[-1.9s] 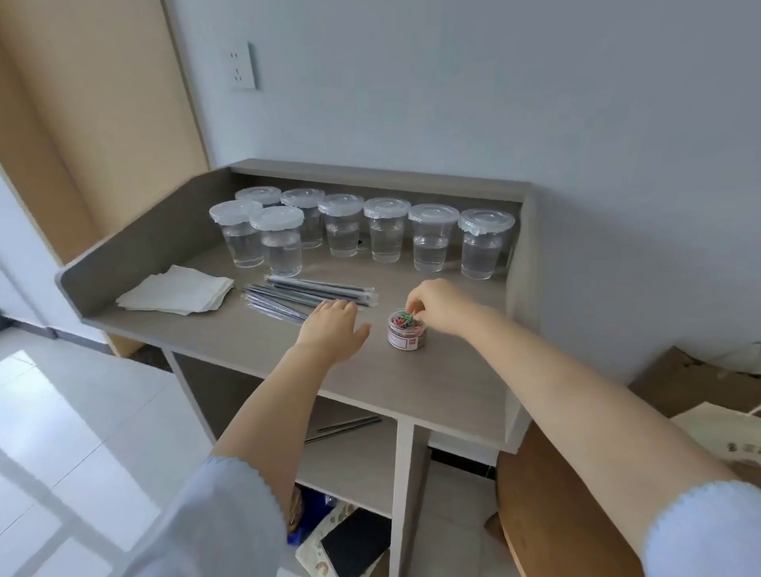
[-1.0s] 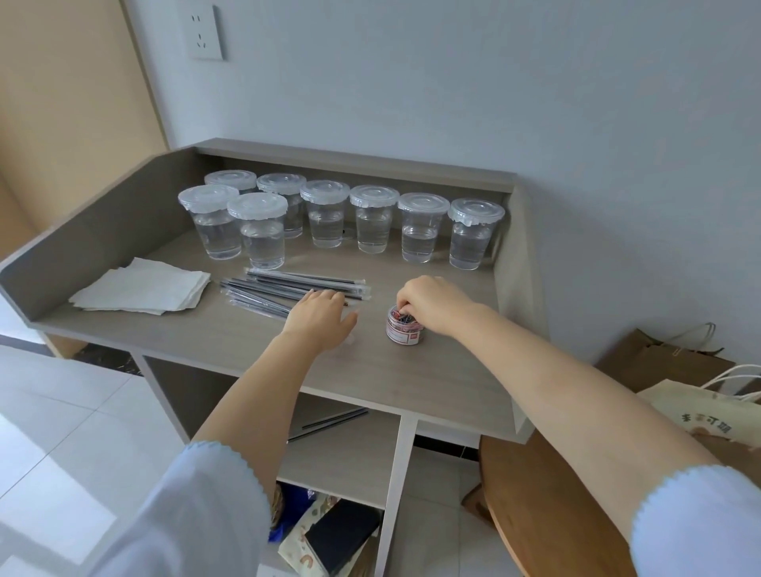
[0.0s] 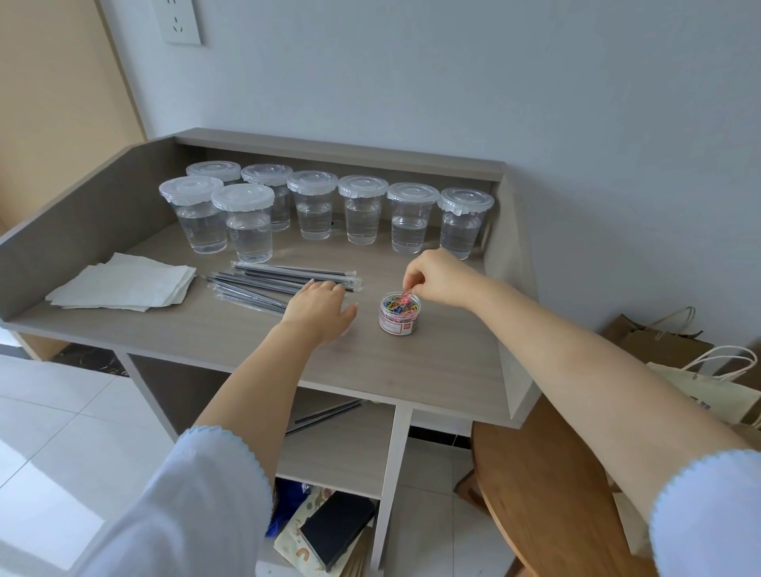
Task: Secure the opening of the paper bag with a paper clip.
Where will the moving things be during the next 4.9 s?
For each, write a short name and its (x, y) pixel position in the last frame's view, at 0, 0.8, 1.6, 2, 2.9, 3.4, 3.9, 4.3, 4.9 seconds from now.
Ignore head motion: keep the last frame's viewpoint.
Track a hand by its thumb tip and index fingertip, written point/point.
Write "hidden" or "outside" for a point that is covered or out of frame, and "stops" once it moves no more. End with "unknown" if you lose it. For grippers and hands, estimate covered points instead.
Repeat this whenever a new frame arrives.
red paper clip: (405, 296) (397, 263) (437, 237) (655, 245) outside outside outside outside outside
left hand: (355, 300)/(338, 295) (350, 307)/(333, 299) (391, 264)/(371, 266) (597, 218)/(568, 212) outside outside outside outside outside
right hand: (417, 286)/(406, 288) (395, 274)/(401, 269) (451, 247)/(441, 240) (664, 251)/(657, 245) outside outside outside outside outside

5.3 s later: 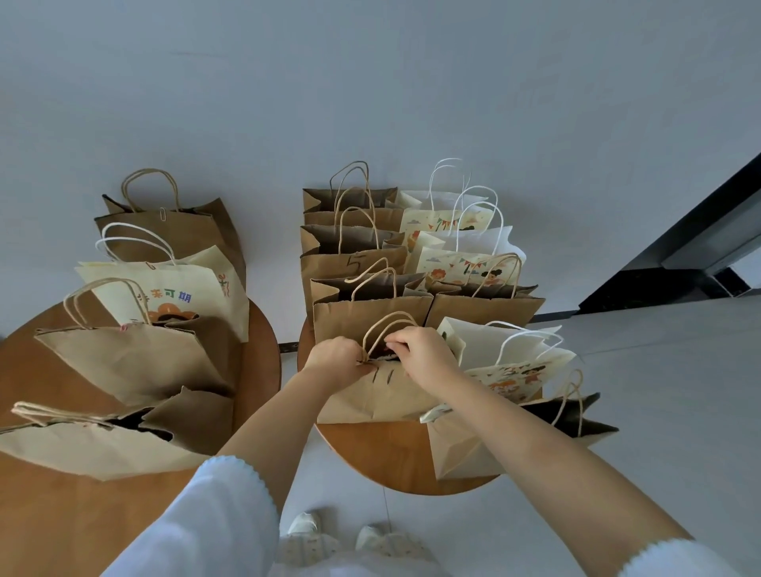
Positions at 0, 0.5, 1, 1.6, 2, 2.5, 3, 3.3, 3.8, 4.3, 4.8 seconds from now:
red paper clip: (388, 345) (385, 355) (387, 353) (390, 352) (387, 353) (378, 355) (383, 354) (379, 358) (383, 368) stops
left hand: (373, 358)/(360, 361) (376, 352)/(360, 361) (379, 352)/(359, 365) (381, 348)/(362, 365) (378, 348)/(357, 363) (375, 349)/(362, 359) (376, 348)/(360, 357) (372, 353)/(357, 359) (351, 369)/(342, 357) (342, 367)/(337, 357) (332, 375)/(341, 370)
right hand: (390, 341)/(382, 335) (389, 348)/(380, 351) (392, 346)/(384, 347) (394, 345)/(386, 346) (396, 353)/(402, 352) (394, 349)/(388, 352) (387, 353)/(385, 346) (391, 369)/(380, 344) (425, 385)/(443, 364) (424, 377)/(419, 348) (424, 368)/(420, 357)

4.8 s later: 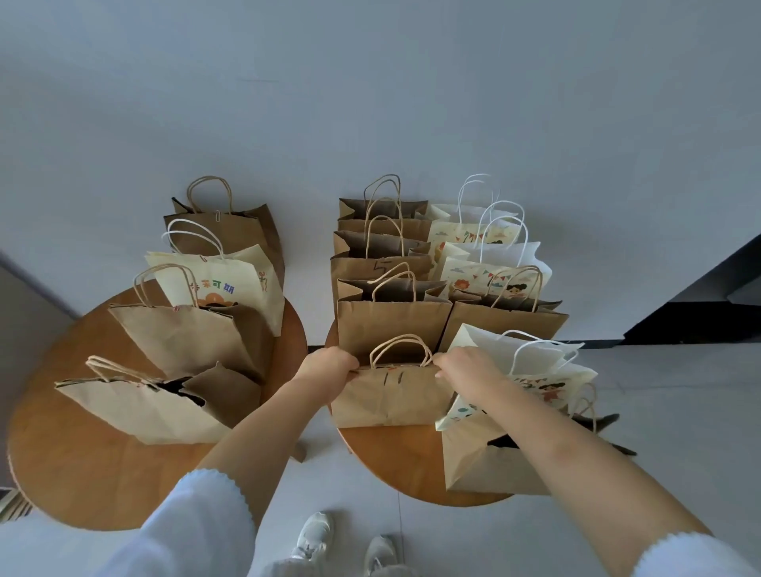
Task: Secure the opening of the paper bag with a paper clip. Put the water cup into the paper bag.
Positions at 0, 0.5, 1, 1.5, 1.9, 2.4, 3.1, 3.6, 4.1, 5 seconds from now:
red paper clip: (394, 369) (294, 290) outside outside outside (53, 217) (79, 217) (79, 217) hidden hidden
brown paper bag marked 11: (391, 396) (316, 342) (41, 170) outside (24, 278) (123, 274) (144, 268) (142, 253) stops
left hand: (348, 367)/(357, 365) (241, 302)/(235, 308) outside outside outside (6, 221)/outside (46, 220)/(62, 200) outside outside outside
right hand: (436, 370)/(434, 360) (359, 301)/(380, 296) outside outside outside (105, 208)/(113, 215) (108, 221)/(127, 212) outside outside outside

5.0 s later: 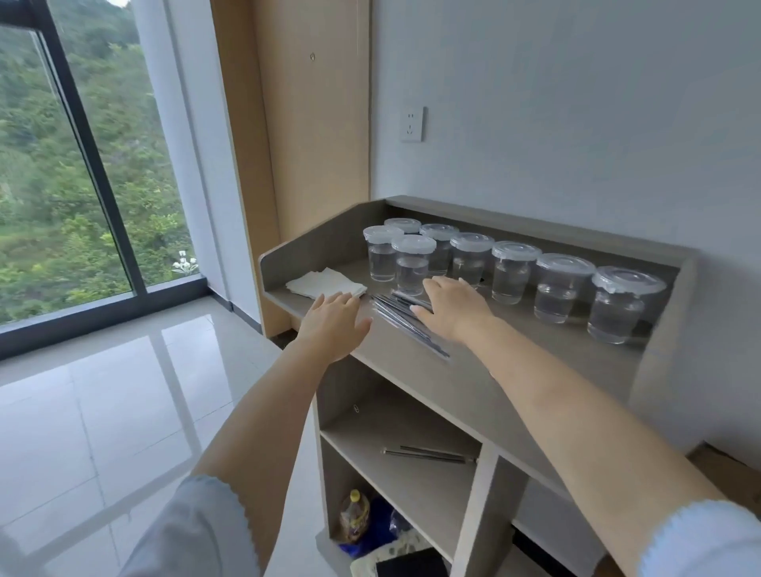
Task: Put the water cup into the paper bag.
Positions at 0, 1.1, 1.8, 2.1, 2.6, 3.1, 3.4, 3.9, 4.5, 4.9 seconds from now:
lidded plastic water cup: (413, 264) (410, 264) (458, 249) (580, 285) hidden hidden hidden hidden hidden hidden
left hand: (370, 316)/(357, 306) (367, 256)/(361, 257) (412, 255)/(406, 253) (520, 293)/(512, 290) unknown
right hand: (413, 304)/(426, 285) (391, 255)/(408, 230) (434, 237)/(457, 213) (543, 258)/(587, 223) unknown

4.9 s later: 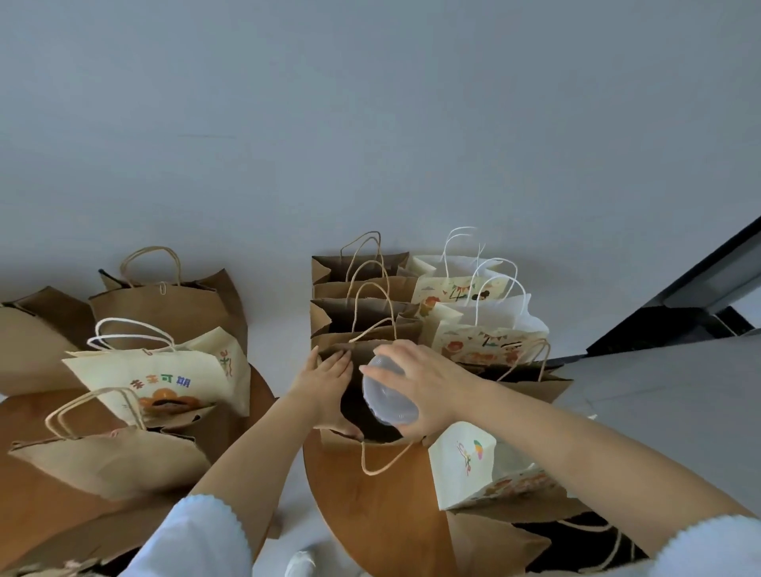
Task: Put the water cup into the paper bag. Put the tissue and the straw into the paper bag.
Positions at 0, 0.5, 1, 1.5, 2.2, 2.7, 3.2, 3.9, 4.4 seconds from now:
lidded plastic water cup: (391, 390) (388, 408) (390, 416) (391, 415) hidden hidden hidden hidden hidden
plain brown paper bag: (367, 402) (379, 404) (385, 406) (386, 399) (380, 415) stops
left hand: (367, 423)/(361, 356) (364, 418)/(358, 351) (365, 416)/(359, 350) (360, 404)/(358, 355) (84, 447)/(61, 443) unknown
right hand: (392, 424)/(361, 365) (399, 425)/(364, 383) (399, 423)/(369, 392) (391, 418)/(370, 381) (137, 437)/(163, 392) unknown

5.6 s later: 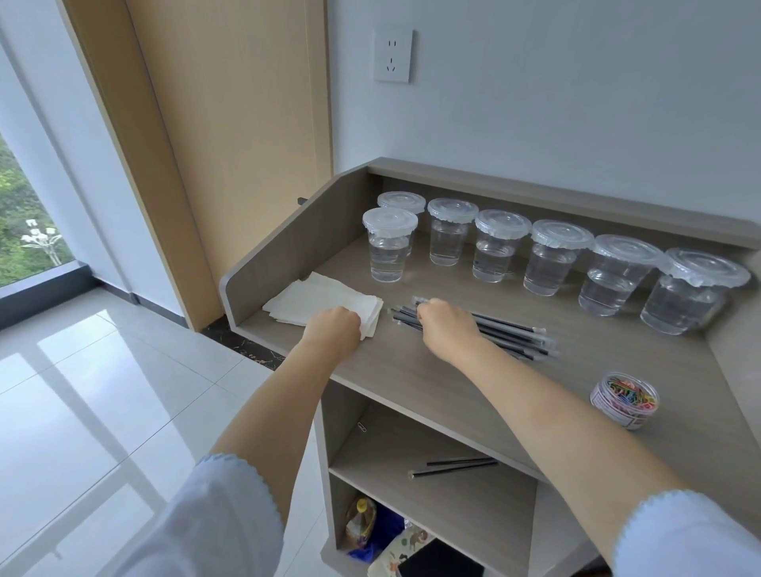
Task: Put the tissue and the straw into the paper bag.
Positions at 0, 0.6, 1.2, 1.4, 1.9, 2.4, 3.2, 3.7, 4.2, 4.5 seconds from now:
white tissue: (323, 302) (385, 260) (464, 277) (486, 278) outside hidden hidden outside outside outside
wrapped black straw: (482, 318) (425, 261) (460, 279) (484, 275) outside outside hidden outside outside outside
left hand: (343, 323)/(342, 331) (361, 230)/(372, 229) (434, 238)/(457, 264) (476, 303)/(484, 297) (689, 290)/(690, 302) outside outside outside outside outside
right hand: (436, 319)/(425, 322) (442, 231)/(445, 226) (478, 247)/(483, 237) (506, 245)/(512, 236) outside unknown

